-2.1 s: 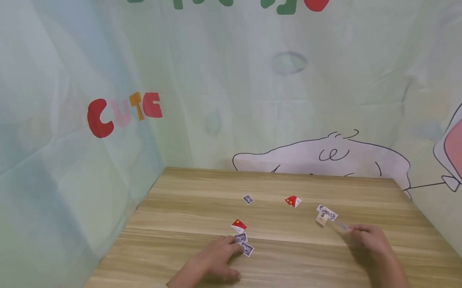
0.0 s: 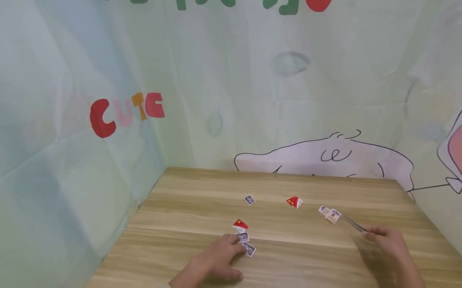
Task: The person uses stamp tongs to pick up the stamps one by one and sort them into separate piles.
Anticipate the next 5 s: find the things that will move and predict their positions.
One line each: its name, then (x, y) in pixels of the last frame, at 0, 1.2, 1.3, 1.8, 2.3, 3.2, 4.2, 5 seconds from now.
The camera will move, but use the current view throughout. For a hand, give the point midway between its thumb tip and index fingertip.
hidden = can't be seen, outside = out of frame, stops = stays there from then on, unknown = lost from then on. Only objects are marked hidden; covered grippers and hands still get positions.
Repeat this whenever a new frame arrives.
metal stamp tongs: hidden (330, 229) (327, 230) (316, 233) (305, 235) (288, 242) (272, 252) (267, 249)

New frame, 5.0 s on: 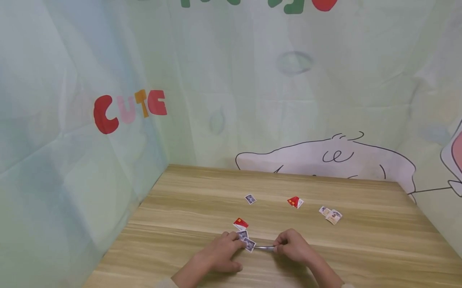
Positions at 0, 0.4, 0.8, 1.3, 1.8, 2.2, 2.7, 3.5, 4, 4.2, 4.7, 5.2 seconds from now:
metal stamp tongs: (267, 248) (273, 246) (277, 238) (278, 227) (276, 220) (274, 216) (272, 210) (268, 205) (267, 204) (268, 203) (269, 209) (268, 217)
blue stamp with white border: (249, 245) (253, 241) (260, 239) (260, 226) (259, 218) (258, 212) (256, 205) (253, 201) stops
left hand: (236, 254) (235, 252) (232, 248) (229, 245) (227, 246) (231, 247) stops
right hand: (265, 247) (271, 246) (276, 239) (276, 228) (273, 221) (272, 216) (269, 210) (264, 205) (263, 205) (264, 205) (267, 211) (268, 219)

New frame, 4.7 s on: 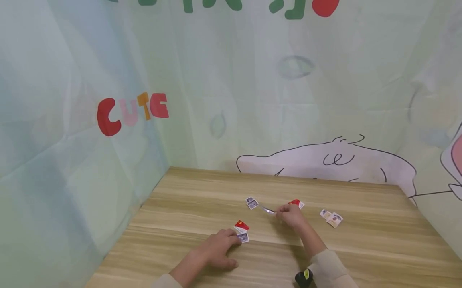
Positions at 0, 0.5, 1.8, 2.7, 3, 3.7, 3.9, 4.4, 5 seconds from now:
metal stamp tongs: (269, 211) (269, 219) (261, 236) (259, 236) (264, 231) (272, 220) (273, 217) (273, 212) (272, 208)
blue stamp with white border: (243, 238) (243, 238) (243, 238) (243, 235) (246, 229) (254, 215) (256, 212) (257, 205) (256, 201)
left hand: (231, 251) (231, 251) (232, 250) (233, 249) (233, 247) (233, 242) stops
right hand: (268, 213) (269, 221) (261, 236) (258, 235) (262, 231) (270, 221) (270, 219) (270, 212) (268, 209)

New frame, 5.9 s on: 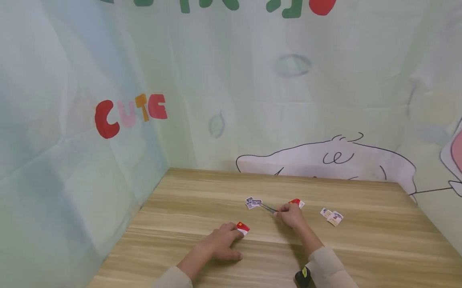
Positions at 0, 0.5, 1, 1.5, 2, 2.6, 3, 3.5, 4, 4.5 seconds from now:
metal stamp tongs: (270, 209) (270, 215) (268, 223) (264, 227) (261, 230) (261, 232) (261, 232) (265, 230) (275, 230) (287, 228)
red and white stamp: (243, 229) (243, 229) (243, 229) (243, 229) (243, 229) (243, 229) (244, 229) (246, 226) (255, 225) (267, 222)
left hand: (234, 244) (233, 243) (234, 242) (235, 243) (235, 243) (235, 242) (235, 243) (233, 240) (237, 239) (247, 238)
right hand: (268, 212) (267, 219) (266, 225) (262, 228) (260, 231) (259, 231) (259, 231) (262, 230) (273, 231) (286, 230)

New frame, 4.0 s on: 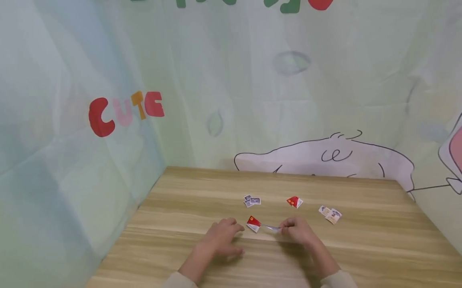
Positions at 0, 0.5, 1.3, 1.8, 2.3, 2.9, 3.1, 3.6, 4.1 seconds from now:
metal stamp tongs: (273, 229) (285, 226) (305, 222) (312, 219) (316, 210) (316, 208) (317, 207) (318, 215) (321, 225)
red and white stamp: (253, 224) (266, 220) (286, 213) (295, 209) (300, 201) stops
left hand: (235, 238) (245, 236) (254, 234) (259, 233) (263, 231) (266, 231) (267, 231) (261, 234) (256, 238)
right hand: (271, 229) (284, 228) (303, 225) (311, 221) (315, 213) (313, 210) (315, 211) (317, 219) (318, 230)

